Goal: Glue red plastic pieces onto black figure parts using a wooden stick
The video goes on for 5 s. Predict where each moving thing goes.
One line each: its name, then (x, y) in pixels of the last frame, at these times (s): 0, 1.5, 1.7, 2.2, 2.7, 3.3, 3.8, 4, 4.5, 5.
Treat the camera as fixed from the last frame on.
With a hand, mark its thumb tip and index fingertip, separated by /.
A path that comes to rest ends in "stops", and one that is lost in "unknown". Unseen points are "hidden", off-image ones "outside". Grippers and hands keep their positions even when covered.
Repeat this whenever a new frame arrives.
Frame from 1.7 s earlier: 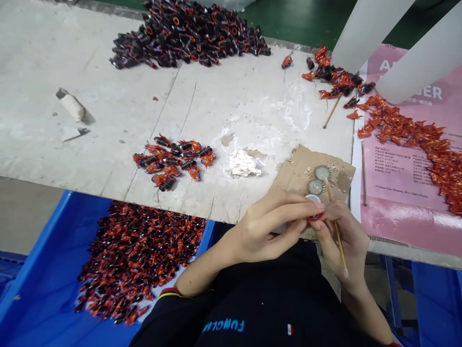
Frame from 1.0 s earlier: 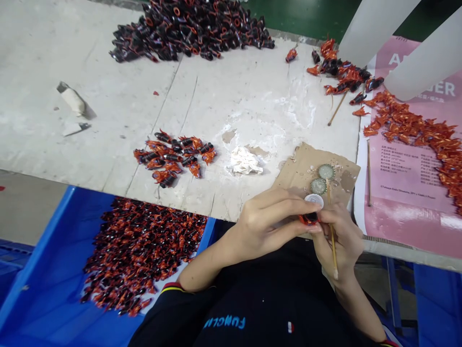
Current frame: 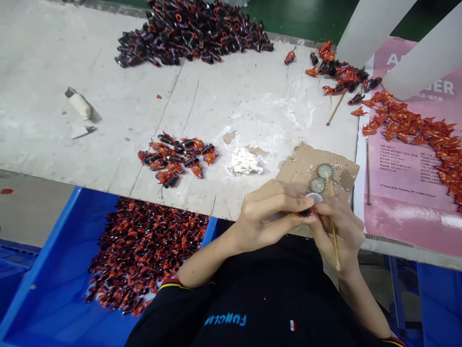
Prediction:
wooden glue stick: (333, 225) (338, 341) outside hidden hidden hidden (367, 265) (350, 231) (329, 213) (355, 209)
assembled black and red figure part: (305, 212) (291, 288) (292, 324) outside outside outside (327, 232) (321, 209) (313, 204) hidden
left hand: (318, 222)/(317, 211) outside/(290, 340) unknown
right hand: (303, 209)/(308, 220) (295, 322)/(286, 331) outside unknown

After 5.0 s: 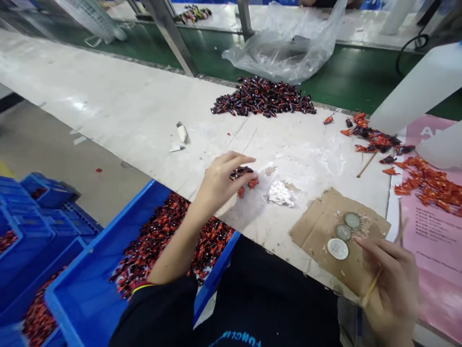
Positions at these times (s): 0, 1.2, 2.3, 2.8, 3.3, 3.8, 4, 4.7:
wooden glue stick: (383, 266) (421, 290) (405, 280) (423, 284) (426, 278) (402, 269) (408, 294) (380, 268)
black figure part: hidden (267, 140) (323, 235) (322, 235) (330, 249) stops
left hand: (258, 172)/(259, 162) (267, 144)/(272, 140) (327, 249)/(331, 229) (329, 257)/(333, 230) (333, 262)/(340, 245) (333, 261)/(340, 246) (328, 255)/(337, 246) (336, 263)/(337, 248)
right hand: (363, 255)/(354, 236) (400, 267)/(379, 246) (373, 259)/(372, 244) (400, 270)/(399, 255) (434, 269)/(412, 260) (389, 258)/(379, 245) (373, 278)/(364, 259) (388, 265)/(376, 258)

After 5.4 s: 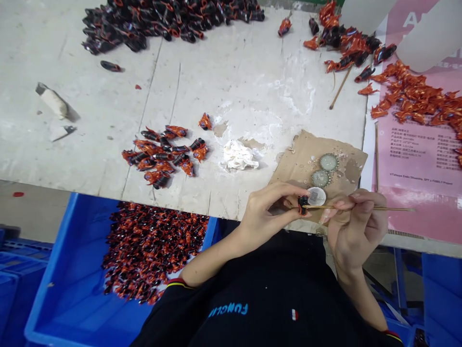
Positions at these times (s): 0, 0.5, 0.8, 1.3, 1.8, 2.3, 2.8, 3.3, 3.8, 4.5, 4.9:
wooden glue stick: (358, 208) (359, 212) (363, 219) (364, 220) (357, 214) (357, 216) (385, 182) (404, 159) (418, 142) (379, 270) (355, 255)
red plastic piece: hidden hidden hidden hidden hidden hidden hidden hidden hidden (339, 214) (318, 215)
left hand: (313, 214)/(312, 200) (310, 213)/(311, 197) (312, 216)/(312, 199) (310, 214)/(312, 199) (310, 213)/(311, 197) (314, 215)/(310, 198) (308, 212)/(308, 195) (311, 213)/(309, 196) (310, 214)/(309, 197) (310, 206)/(318, 194) (303, 200)/(319, 195)
right hand: (365, 202)/(352, 202) (360, 205)/(350, 203) (365, 213)/(354, 206) (364, 214)/(350, 209) (363, 206)/(354, 198) (363, 206)/(355, 198) unknown

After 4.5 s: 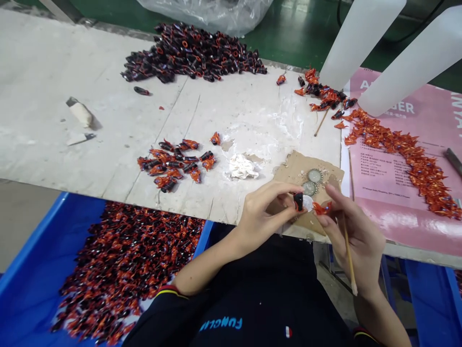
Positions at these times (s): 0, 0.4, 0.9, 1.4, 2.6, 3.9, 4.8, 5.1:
wooden glue stick: (348, 246) (333, 241) (329, 233) (323, 235) (324, 236) (322, 230) (316, 228) (314, 229)
black figure part: (298, 200) (297, 199) (301, 203) (305, 207) (304, 219) (291, 212) (292, 206) (296, 213)
red plastic piece: (320, 208) (305, 212) (308, 207) (298, 208) (300, 222) (299, 216) (298, 212) (289, 209)
left hand: (299, 207)/(305, 194) (294, 201)/(305, 194) (300, 209)/(317, 202) (315, 221)/(321, 198) (311, 227)/(319, 215) (303, 225)/(310, 213) (300, 215)/(305, 205) (302, 222)/(306, 208)
right hand: (312, 216)/(321, 191) (303, 219)/(309, 207) (304, 209)/(313, 201) (302, 216)/(320, 205) (300, 219)/(315, 213) (292, 218)/(288, 214) stops

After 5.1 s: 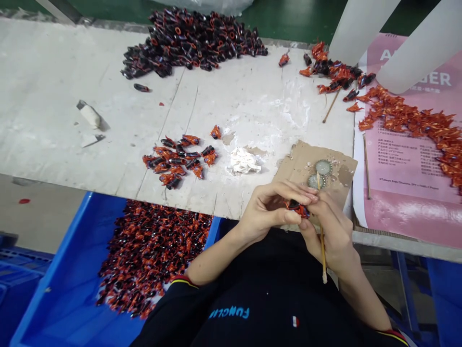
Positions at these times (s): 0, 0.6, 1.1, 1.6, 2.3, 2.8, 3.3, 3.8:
wooden glue stick: (321, 228) (314, 227) (331, 209) (361, 218) (372, 209) (359, 206) (394, 196) (357, 193)
black figure part: (302, 210) (304, 210) (231, 166) (184, 137) stops
red plastic piece: (293, 205) (296, 212) (233, 166) (192, 136) stops
black figure part: (142, 88) (142, 88) (142, 88) (183, 120) (264, 183) (279, 193) (297, 199) (298, 202)
left hand: (307, 223)/(311, 207) (316, 229)/(320, 211) (185, 130)/(182, 115) (155, 81)/(141, 82) (277, 197)/(273, 173) (291, 207)/(291, 185) (307, 213)/(308, 190) (307, 217)/(310, 194)
right hand: (297, 217)/(292, 212) (298, 213)/(282, 205) (328, 198)/(315, 178) (344, 197)/(329, 182) (333, 200)/(327, 195) (329, 199)/(320, 192) (387, 191)/(381, 189) (337, 190)/(327, 188)

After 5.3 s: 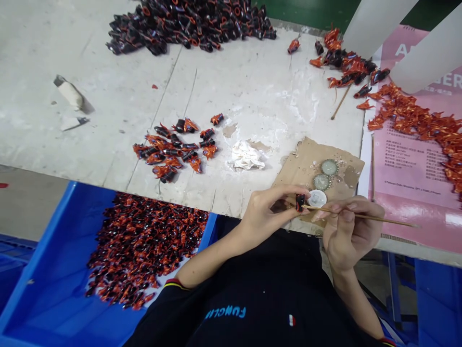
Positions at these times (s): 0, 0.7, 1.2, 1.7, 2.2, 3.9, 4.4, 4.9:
wooden glue stick: (361, 216) (356, 211) (357, 215) (357, 223) (358, 220) outside outside (459, 277)
black figure part: (300, 201) (299, 201) (299, 199) (299, 199) (302, 200) (301, 187) hidden hidden
left hand: (309, 213)/(311, 195) (309, 215)/(309, 195) (310, 214)/(310, 193) (309, 213)/(309, 193) (310, 215)/(310, 195) (313, 206)/(298, 179) unknown
right hand: (345, 209)/(346, 210) (339, 206)/(342, 206) (338, 207)/(340, 208) (333, 213)/(339, 213) (342, 212)/(346, 212) outside unknown

